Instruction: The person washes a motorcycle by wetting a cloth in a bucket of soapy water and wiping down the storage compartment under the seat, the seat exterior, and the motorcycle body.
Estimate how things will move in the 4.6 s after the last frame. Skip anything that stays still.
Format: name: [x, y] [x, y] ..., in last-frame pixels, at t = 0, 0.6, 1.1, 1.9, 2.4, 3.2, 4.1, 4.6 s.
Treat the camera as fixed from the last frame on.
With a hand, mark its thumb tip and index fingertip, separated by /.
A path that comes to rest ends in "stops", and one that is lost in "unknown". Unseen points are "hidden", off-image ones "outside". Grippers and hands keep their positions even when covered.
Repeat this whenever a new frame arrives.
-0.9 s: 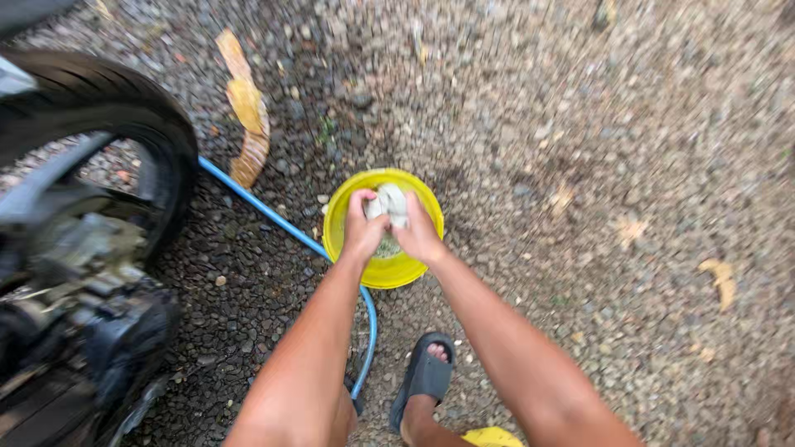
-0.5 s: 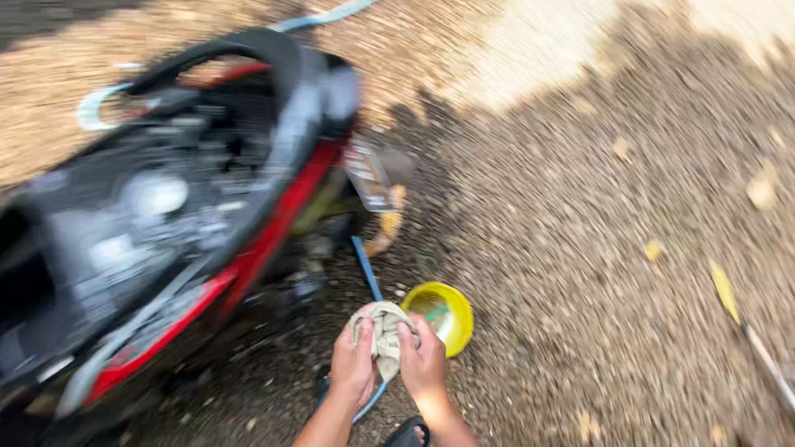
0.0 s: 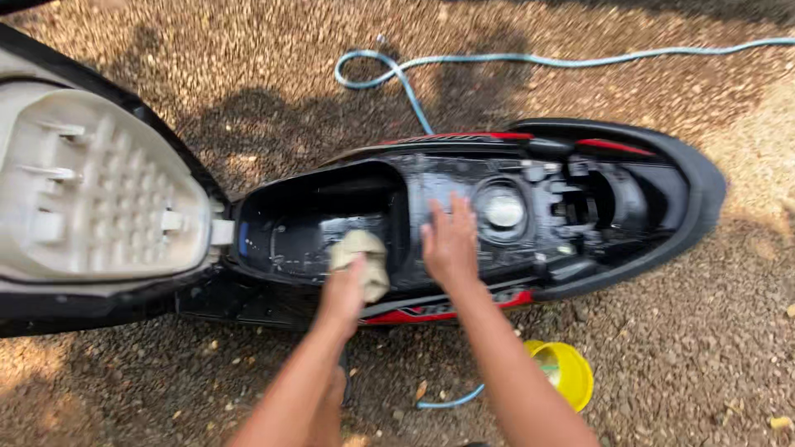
beige cloth: [360, 261] [403, 238] [392, 220] [392, 220] [356, 212] [383, 211] [301, 262] [323, 207]
left hand: [361, 257]/[373, 258] [403, 247]/[400, 242] [396, 215]/[388, 209] [395, 219]/[390, 226] [344, 214]/[351, 225] [378, 204]/[389, 212] [302, 278]/[298, 276] [324, 236]/[328, 233]
right hand: [425, 230]/[433, 204] [411, 197]/[412, 180] [407, 200]/[409, 183] [391, 199]/[402, 172] [391, 181]/[398, 158] stops

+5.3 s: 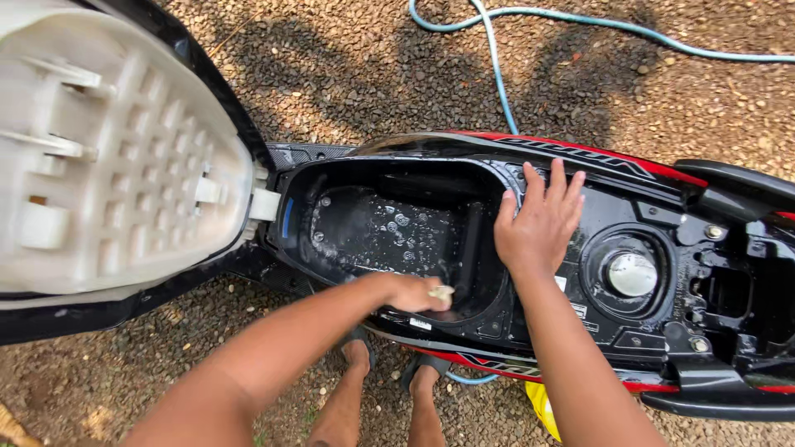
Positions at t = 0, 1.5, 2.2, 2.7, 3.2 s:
beige cloth: [441, 294] [527, 194] [495, 308] [488, 372] [298, 272]
left hand: [446, 307]/[435, 295] [529, 194]/[537, 173] [495, 327]/[505, 309] [517, 388]/[519, 368] [307, 273]/[287, 263]
right hand: [508, 194]/[530, 165] [540, 189]/[546, 162] [519, 198]/[537, 171] [525, 332]/[533, 304] [487, 327]/[515, 308]

